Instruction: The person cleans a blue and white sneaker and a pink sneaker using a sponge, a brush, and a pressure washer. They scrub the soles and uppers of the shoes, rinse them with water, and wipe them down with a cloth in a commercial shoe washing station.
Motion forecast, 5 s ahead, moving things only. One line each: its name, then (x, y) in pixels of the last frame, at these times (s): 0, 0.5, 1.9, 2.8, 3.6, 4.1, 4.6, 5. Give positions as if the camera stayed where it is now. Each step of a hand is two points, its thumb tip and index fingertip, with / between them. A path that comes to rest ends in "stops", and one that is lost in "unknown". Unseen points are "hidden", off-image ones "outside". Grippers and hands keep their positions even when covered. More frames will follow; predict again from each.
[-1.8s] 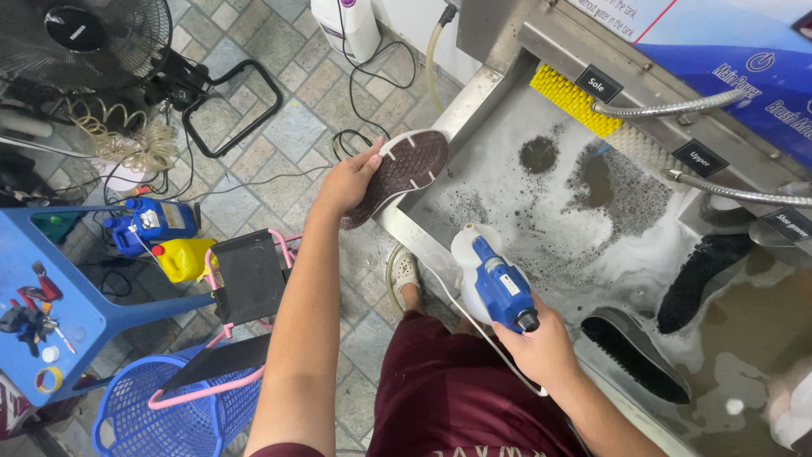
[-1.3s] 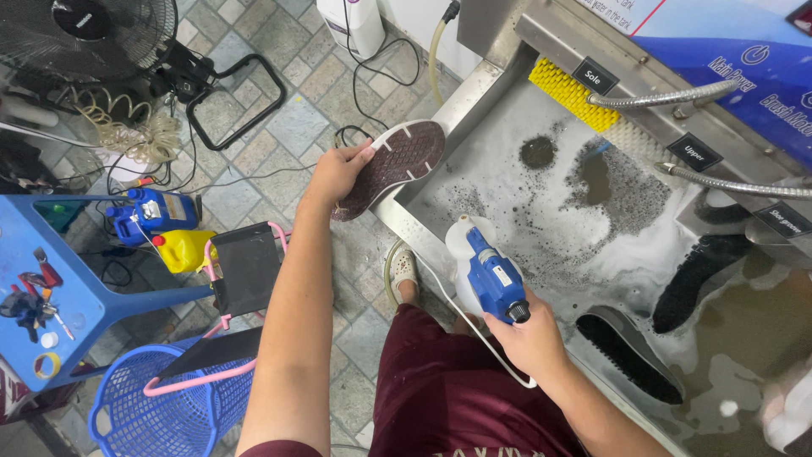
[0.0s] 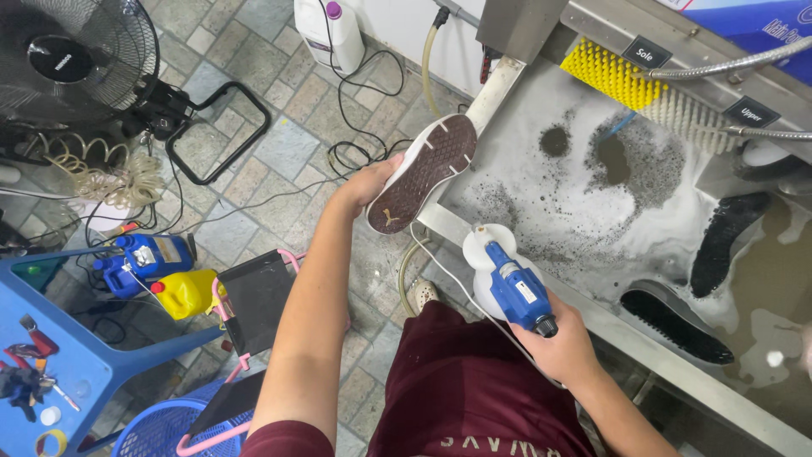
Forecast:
pink sneaker with white midsole and brown outsole: (422, 173) (422, 169) (421, 163) (432, 145) (435, 146) stops
blue spray gun with white bottle: (515, 289) (502, 302) (486, 316) (540, 300) (545, 294) (545, 289) stops
left hand: (400, 156)/(409, 160) (397, 152)/(403, 153) (393, 151)/(399, 156) (417, 143)/(416, 143) (410, 142)/(420, 157) stops
right hand: (512, 320)/(517, 290) (506, 335)/(503, 305) (494, 347)/(497, 327) (536, 334)/(538, 302) (552, 329)/(549, 293) (551, 325)/(547, 288) (549, 322)/(546, 286) (546, 321)/(544, 288)

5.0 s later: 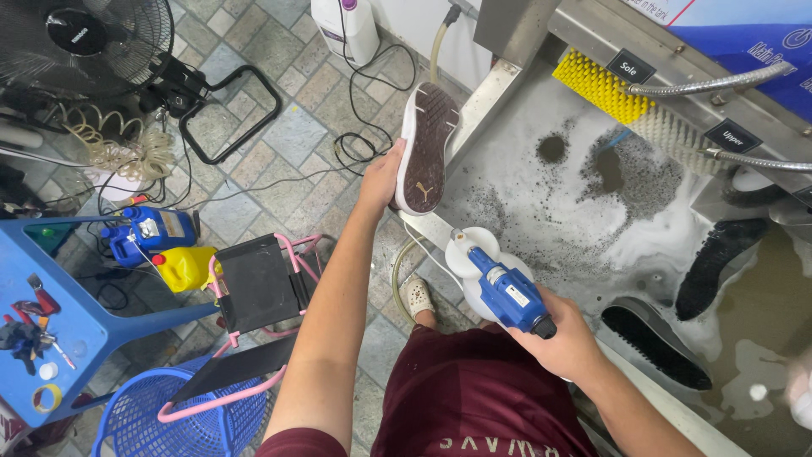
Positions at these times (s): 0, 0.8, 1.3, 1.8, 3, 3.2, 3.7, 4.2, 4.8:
pink sneaker with white midsole and brown outsole: (426, 149) (425, 148) (425, 148) (426, 148) (427, 148) (428, 149) (427, 149) (426, 150) (413, 168)
blue spray gun with white bottle: (506, 292) (509, 291) (508, 288) (505, 289) (502, 283) (502, 282) (500, 279) (505, 286) (527, 272)
left hand: (400, 143)/(409, 161) (398, 144)/(408, 161) (399, 143)/(408, 161) (398, 144)/(407, 162) (399, 143)/(408, 161) (399, 143)/(408, 161) (400, 144)/(408, 161) (399, 145)/(407, 166) (382, 162)/(397, 173)
right hand: (509, 325)/(510, 293) (514, 325)/(519, 294) (513, 320)/(516, 292) (508, 319)/(512, 293) (503, 313)/(507, 281) (502, 312)/(505, 282) (500, 309)/(503, 279) (509, 318)/(512, 290) (520, 305)/(522, 280)

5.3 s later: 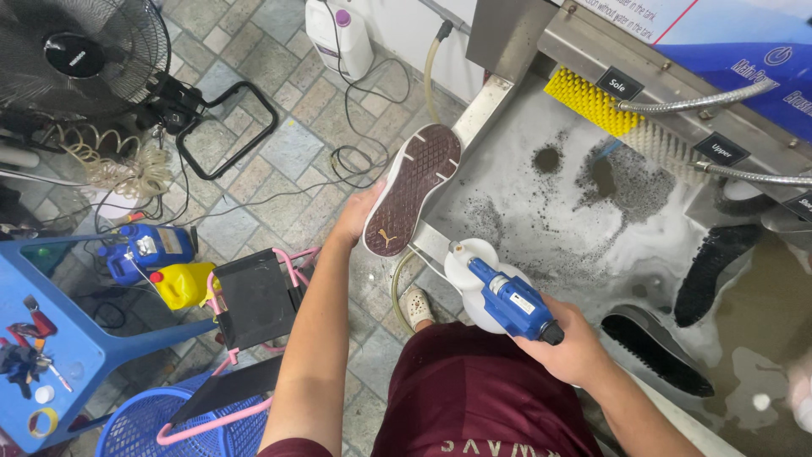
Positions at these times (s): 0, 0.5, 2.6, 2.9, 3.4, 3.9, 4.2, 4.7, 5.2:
pink sneaker with white midsole and brown outsole: (410, 189) (374, 198) (434, 203) (452, 200) (445, 196) (432, 190) (434, 188) (418, 184) (417, 184)
blue spray gun with white bottle: (510, 301) (494, 289) hidden hidden hidden hidden hidden hidden hidden
small white sponge: hidden hidden outside (585, 260) hidden hidden hidden (510, 163) (464, 130)
left hand: (381, 183)/(392, 192) (340, 201)/(363, 202) (424, 214)/(407, 187) (440, 208)/(403, 183) (430, 211)/(399, 220) (420, 208)/(388, 198) (414, 196)/(390, 189) (419, 201)/(378, 203) (420, 200)/(380, 202)
right hand: (515, 335)/(512, 304) (493, 330)/(491, 308) outside (574, 262)/(578, 258) (529, 224)/(532, 235) (559, 250)/(575, 226) (549, 253)/(555, 251) (511, 173)/(511, 156) (465, 140)/(460, 126)

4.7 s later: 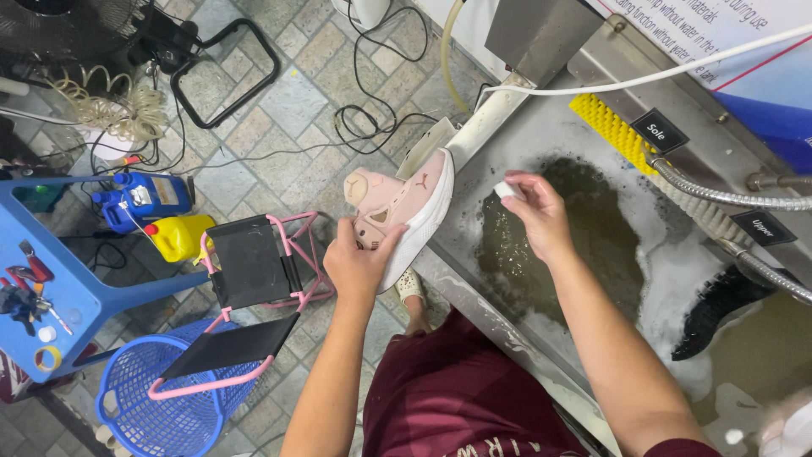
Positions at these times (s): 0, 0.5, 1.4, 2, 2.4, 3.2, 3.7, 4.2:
pink sneaker with white midsole and brown outsole: (405, 211) (403, 212) (405, 218) (407, 217) (407, 215) (403, 204) (399, 198) (399, 195)
small white sponge: (507, 190) (460, 159) (436, 230) (455, 190) (462, 174) (456, 192) (451, 196) (443, 178)
left hand: (404, 229)/(360, 227) (405, 230)/(362, 227) (404, 231)/(366, 232) (402, 231)/(366, 233) (403, 230)/(369, 235) (400, 218)/(373, 227) (397, 214)/(367, 216) (392, 212)/(359, 204)
right hand: (506, 201)/(509, 183) (459, 169)/(455, 154) (431, 238)/(436, 231) (446, 207)/(444, 190) (455, 193)/(453, 183) (442, 211)/(438, 198) (438, 219)/(431, 204) (438, 202)/(431, 188)

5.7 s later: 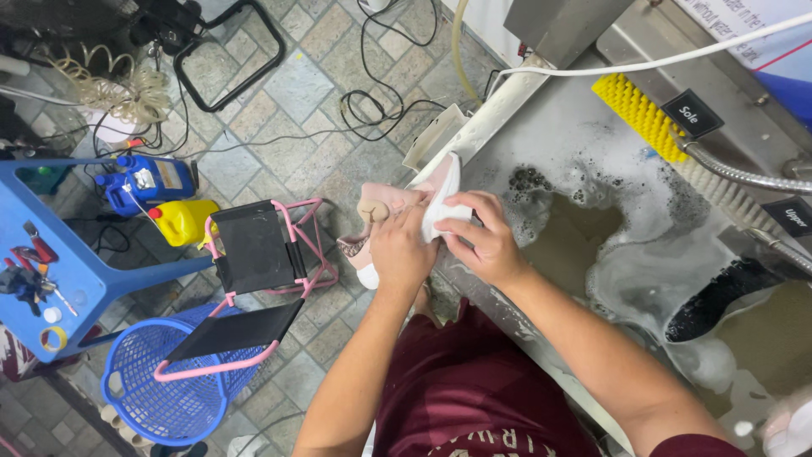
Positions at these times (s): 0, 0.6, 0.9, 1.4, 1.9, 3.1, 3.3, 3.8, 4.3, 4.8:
pink sneaker with white midsole and brown outsole: (409, 216) (396, 221) (395, 213) (396, 194) (399, 189) (401, 192) (401, 191) (398, 191) (401, 189) (405, 174)
small white sponge: (452, 213) (461, 182) (450, 205) (450, 188) (453, 166) (454, 173) (456, 174) (456, 174) (473, 125) (522, 147)
left hand: (436, 235)/(428, 199) (414, 243)/(425, 211) (421, 235)/(422, 197) (433, 209)/(425, 172) (433, 198)/(425, 161) (437, 205)/(428, 167) (432, 208)/(429, 166) (431, 211)/(426, 164) (436, 223)/(421, 166) (417, 198)/(388, 185)
right hand: (449, 233)/(442, 224) (461, 187)/(460, 176) (445, 219)/(440, 208) (445, 196)/(462, 165) (448, 176)/(454, 154) (446, 181)/(456, 167) (450, 171)/(458, 160) (450, 171)/(458, 163) (463, 122)/(468, 118) (518, 160)/(523, 147)

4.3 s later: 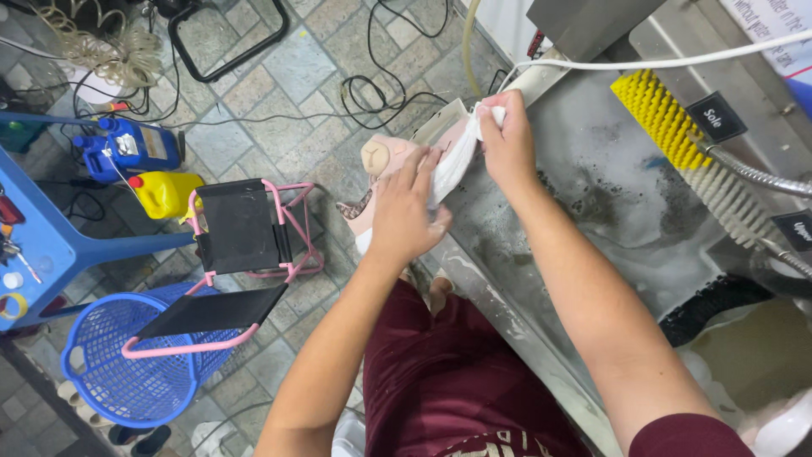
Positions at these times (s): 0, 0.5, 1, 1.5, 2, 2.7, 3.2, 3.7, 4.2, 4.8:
pink sneaker with white midsole and brown outsole: (415, 171) (418, 157) (430, 152) (445, 163) (455, 166) (457, 161) (454, 160) (453, 163) (440, 160) (415, 159)
small white sponge: (491, 116) (534, 145) (521, 268) (473, 156) (471, 191) (475, 235) (488, 207) (489, 195) (485, 186) (471, 216)
left hand: (447, 211)/(438, 149) (429, 183)/(398, 167) (444, 184)/(428, 152) (440, 177)/(423, 170) (448, 177)/(429, 166) (448, 174)/(430, 163) (447, 175)/(432, 164) (446, 179)/(433, 170) (455, 193)/(411, 164) (432, 191)/(425, 183)
right hand: (482, 110)/(487, 108) (528, 157)/(535, 144) (522, 257)/(527, 245) (463, 168)/(472, 145) (463, 205)/(468, 189) (470, 229)/(476, 215) (479, 204)/(484, 191) (480, 199)/(486, 186) (480, 186)/(482, 168) (459, 211)/(464, 194)

